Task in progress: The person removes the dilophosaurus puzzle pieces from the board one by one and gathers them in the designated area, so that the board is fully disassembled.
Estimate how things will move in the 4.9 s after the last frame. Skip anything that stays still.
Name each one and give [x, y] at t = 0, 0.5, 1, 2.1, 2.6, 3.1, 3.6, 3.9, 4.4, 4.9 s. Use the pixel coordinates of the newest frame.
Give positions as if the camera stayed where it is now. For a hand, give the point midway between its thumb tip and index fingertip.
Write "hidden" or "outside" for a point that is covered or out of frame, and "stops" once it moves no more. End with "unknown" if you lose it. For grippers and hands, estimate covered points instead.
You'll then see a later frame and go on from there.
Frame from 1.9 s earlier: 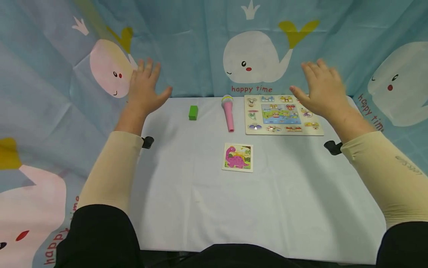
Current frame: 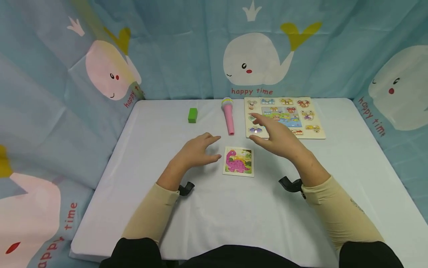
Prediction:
pink dinosaur head puzzle piece: [231, 153] [231, 153] [231, 153] [232, 152] [233, 152] [239, 145] [253, 142] [259, 146] [262, 150] [261, 152]
left hand: [216, 148] [220, 160] stops
right hand: [247, 126] [234, 144] [229, 153] [229, 154] [229, 151] [237, 145] [251, 143] [257, 146] stops

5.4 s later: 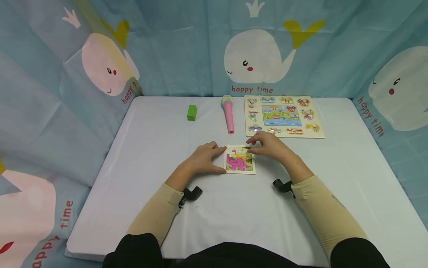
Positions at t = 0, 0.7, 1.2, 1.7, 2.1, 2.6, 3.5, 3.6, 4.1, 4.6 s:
cream puzzle piece with pink tab: [239, 152] [238, 152] [238, 151] [239, 150] [244, 146] [257, 143] [274, 148] stops
right hand: [244, 148] [235, 152] [234, 152] [234, 151] [241, 147] [255, 145] [273, 149] [273, 149] [269, 148] [255, 149]

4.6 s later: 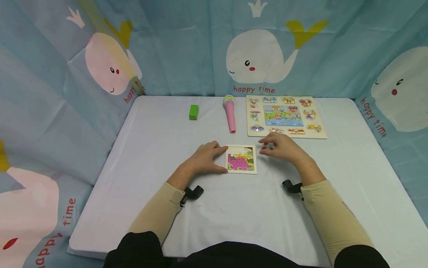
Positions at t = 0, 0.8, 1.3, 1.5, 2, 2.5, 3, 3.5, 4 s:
green foliage corner puzzle piece: [249, 151] [248, 151] [249, 151] [251, 150] [262, 145] [278, 144] [290, 147] stops
right hand: [256, 149] [247, 153] [248, 152] [250, 150] [262, 145] [278, 143] [289, 146] stops

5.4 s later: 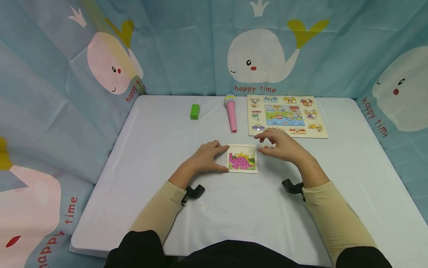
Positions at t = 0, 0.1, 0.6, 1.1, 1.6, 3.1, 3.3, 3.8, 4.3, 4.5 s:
pink and green edge puzzle piece: [234, 158] [234, 158] [234, 158] [233, 157] [233, 157] [250, 147] [258, 146] [269, 149] [267, 156] [265, 159]
right hand: [253, 145] [249, 145] [235, 154] [232, 159] [231, 158] [249, 149] [257, 148] [268, 151] [267, 158] [264, 161]

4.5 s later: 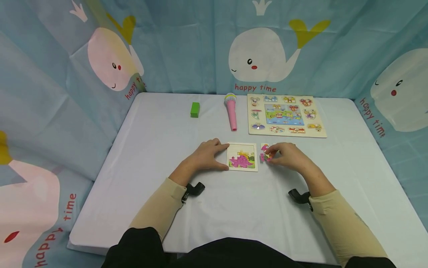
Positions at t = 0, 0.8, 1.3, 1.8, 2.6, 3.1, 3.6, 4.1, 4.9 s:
pink and yellow puzzle piece: [242, 157] [242, 157] [242, 157] [242, 157] [242, 155] [242, 156] [244, 153] [252, 147] [276, 148]
right hand: [264, 159] [264, 158] [252, 156] [240, 156] [238, 157] [239, 155] [241, 152] [250, 148] [274, 148]

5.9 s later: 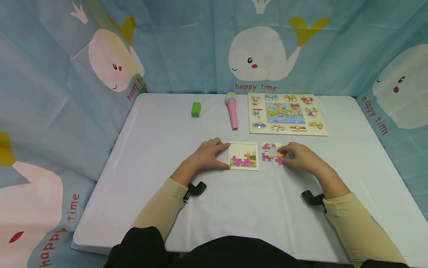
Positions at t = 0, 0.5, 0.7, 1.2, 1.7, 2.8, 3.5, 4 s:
yellow and green edge puzzle piece: [251, 156] [251, 156] [251, 156] [251, 156] [251, 156] [251, 155] [264, 147] [285, 147]
right hand: [277, 158] [278, 154] [274, 151] [258, 151] [250, 157] [251, 155] [266, 150] [284, 149]

